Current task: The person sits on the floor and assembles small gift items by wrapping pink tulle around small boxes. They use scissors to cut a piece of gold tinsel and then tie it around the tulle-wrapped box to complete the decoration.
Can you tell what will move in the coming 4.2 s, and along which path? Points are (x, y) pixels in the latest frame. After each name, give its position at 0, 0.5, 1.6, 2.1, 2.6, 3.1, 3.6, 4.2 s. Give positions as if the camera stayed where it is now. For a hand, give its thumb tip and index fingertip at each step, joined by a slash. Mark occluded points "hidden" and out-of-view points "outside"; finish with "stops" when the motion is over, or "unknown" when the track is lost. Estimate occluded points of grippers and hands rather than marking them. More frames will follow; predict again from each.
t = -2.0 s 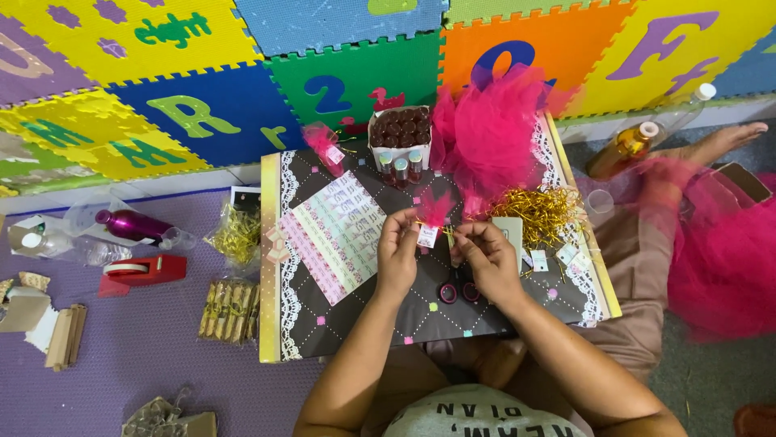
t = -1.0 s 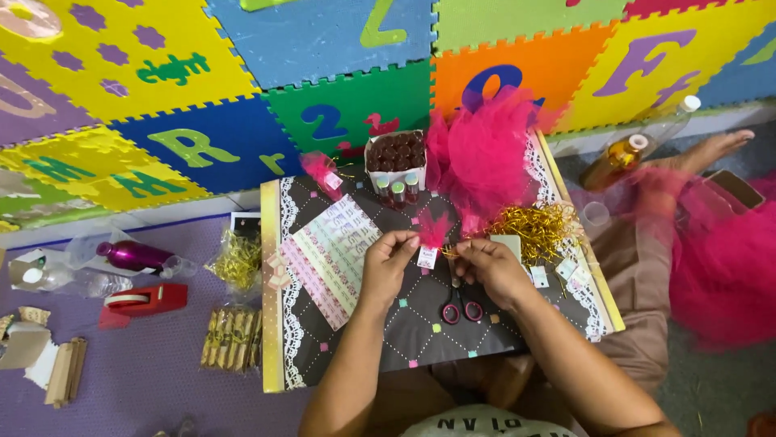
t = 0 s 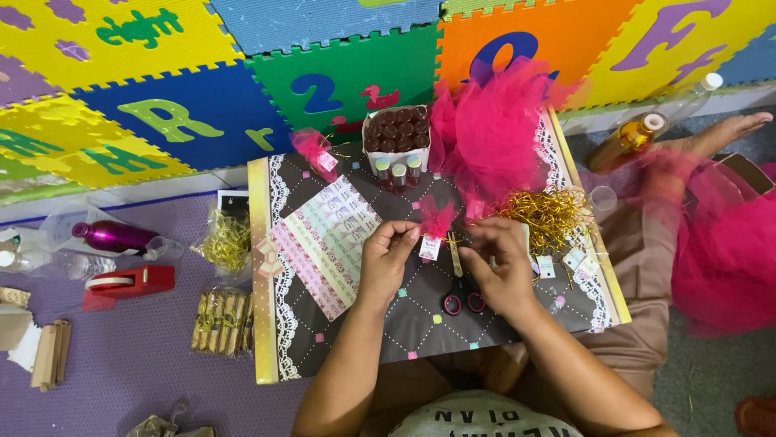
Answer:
right hand: (460, 249)/(468, 231) (449, 253)/(457, 238) (441, 255)/(455, 238) (452, 248)/(455, 243) (456, 256)/(460, 246) (449, 249)/(454, 238) (456, 244)/(454, 245) (460, 243)/(457, 252)

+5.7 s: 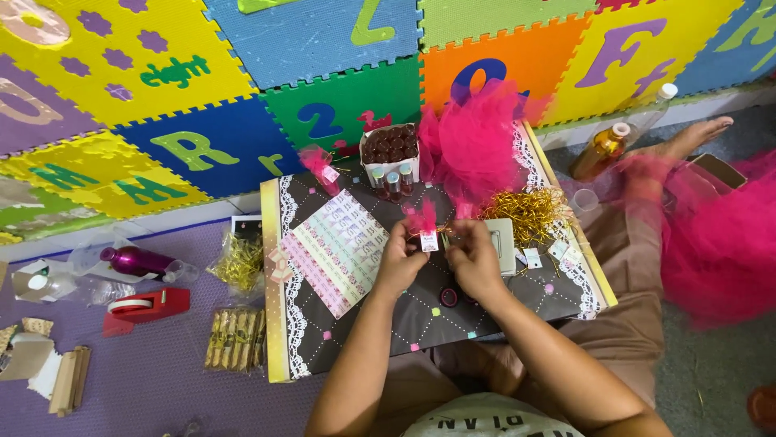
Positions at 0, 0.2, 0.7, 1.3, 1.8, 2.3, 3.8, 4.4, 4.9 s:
left hand: (431, 258)/(421, 224) (422, 259)/(423, 223) (424, 252)/(418, 240) (434, 249)/(423, 241) (438, 237)/(423, 216) (436, 239)/(432, 223) (438, 241)/(440, 232) stops
right hand: (451, 249)/(457, 224) (444, 240)/(450, 234) (432, 250)/(443, 243) (440, 245)/(453, 231) (440, 246)/(446, 234) (441, 240)/(448, 235) (449, 239)/(446, 241) (444, 255)/(441, 244) (446, 259)/(438, 237)

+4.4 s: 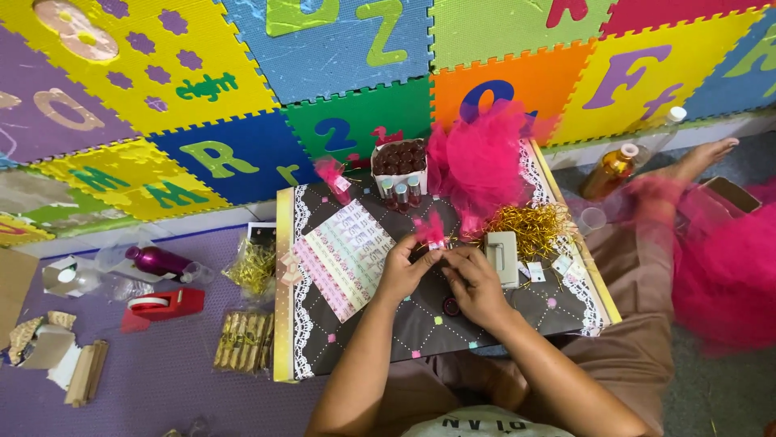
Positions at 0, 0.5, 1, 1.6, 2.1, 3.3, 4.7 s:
right hand: (446, 269)/(442, 258) (448, 273)/(440, 251) (454, 246)/(454, 220) (447, 253)/(448, 251) (447, 242)/(451, 240) (444, 222)/(446, 217) (465, 223)/(465, 221)

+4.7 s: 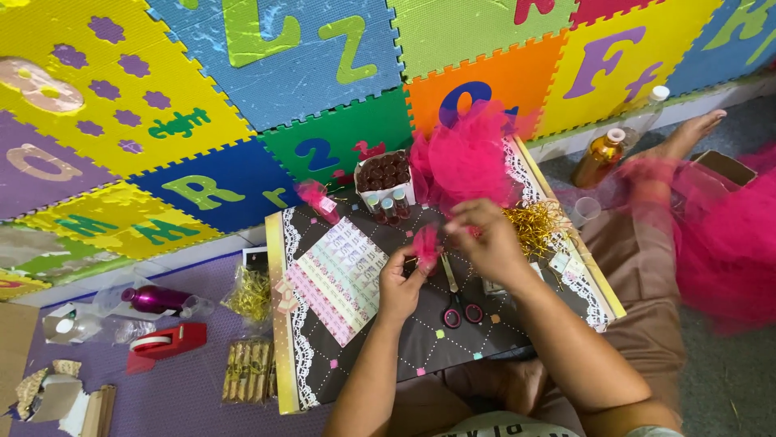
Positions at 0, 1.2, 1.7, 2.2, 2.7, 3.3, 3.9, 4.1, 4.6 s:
pink tulle-wrapped vial with tag and gold tie: (426, 249) (408, 244) (432, 254) (439, 262) (441, 264) (432, 252) stops
left hand: (436, 263)/(429, 252) (426, 262)/(421, 248) (448, 283)/(437, 258) (452, 290)/(445, 269) (452, 294)/(446, 273) (439, 278)/(435, 262) (439, 280)/(435, 259) (440, 281)/(435, 260) (436, 275)/(437, 257)
right hand: (450, 233)/(450, 232) (441, 304)/(442, 306) (457, 278)/(464, 260) (459, 266)/(460, 267) (458, 254)/(458, 252) (425, 268)/(428, 262) (434, 274)/(434, 275) (431, 279)/(437, 276) (424, 274)/(427, 273)

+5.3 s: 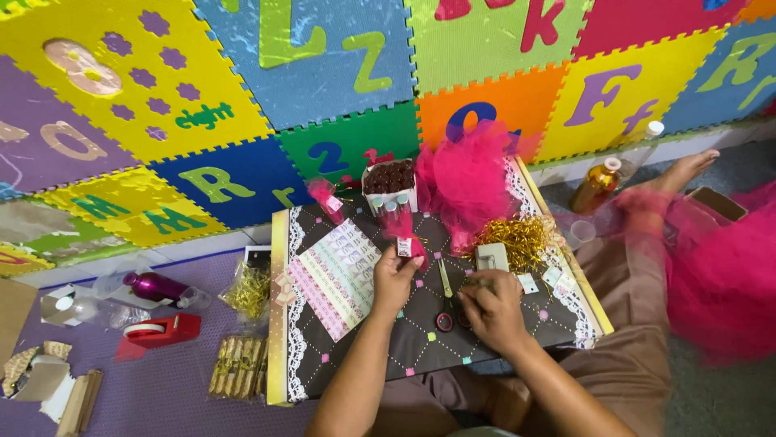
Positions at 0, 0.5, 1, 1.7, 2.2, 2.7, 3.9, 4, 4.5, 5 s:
pink tulle-wrapped vial with tag and gold tie: (405, 239) (413, 242) (421, 248) (401, 243) (243, 198) (298, 208) (309, 211) stops
pastel printed label sheet: (337, 278) (337, 278) (337, 278) (337, 278) (337, 278) (337, 278) (337, 278) (337, 278) (355, 288) (357, 292)
left hand: (423, 258)/(415, 248) (416, 258)/(419, 237) (435, 265)/(420, 246) (418, 257)/(410, 245) (273, 199)/(253, 196) (313, 219)/(300, 212) (304, 230)/(290, 221) (335, 254)/(321, 240) (390, 320)/(369, 283) (336, 316)/(304, 308)
right hand: (459, 293)/(463, 291) (458, 296)/(465, 296) (459, 298)/(466, 300) (456, 298)/(464, 301) (453, 298)/(461, 301) (450, 295)/(460, 299) (452, 299)/(463, 300) (452, 299)/(463, 299) (459, 300)/(468, 301) (447, 318)/(462, 314)

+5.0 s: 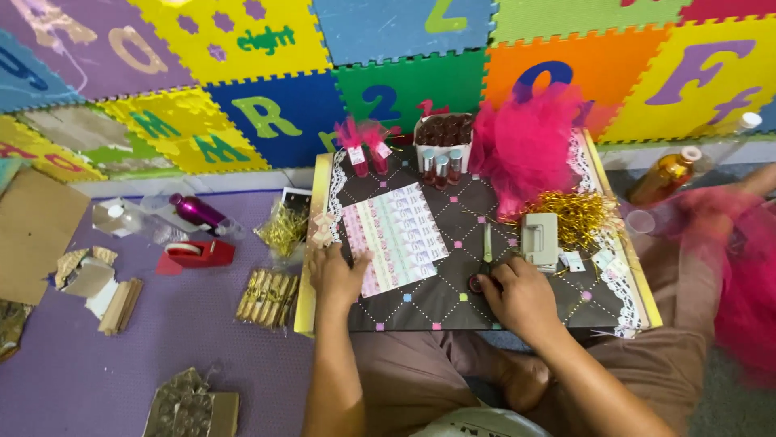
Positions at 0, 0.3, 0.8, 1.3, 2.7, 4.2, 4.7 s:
scissors with black and pink handles: (487, 259) (477, 261) (489, 281) (498, 296) (495, 310) (471, 248) (471, 246)
pastel printed label sheet: (393, 239) (389, 242) (393, 246) (391, 246) (384, 243) (376, 247) (399, 235)
left hand: (370, 258)/(340, 246) (380, 266)/(350, 252) (375, 268)/(344, 254) (377, 272)/(353, 268) (357, 260)/(332, 234) (339, 256)/(332, 246) (459, 219)/(447, 202)
right hand: (481, 278)/(496, 277) (474, 288)/(494, 274) (504, 312)/(517, 272) (519, 319)/(521, 298) (523, 333)/(528, 323) (491, 269)/(493, 254) (490, 267)/(490, 252)

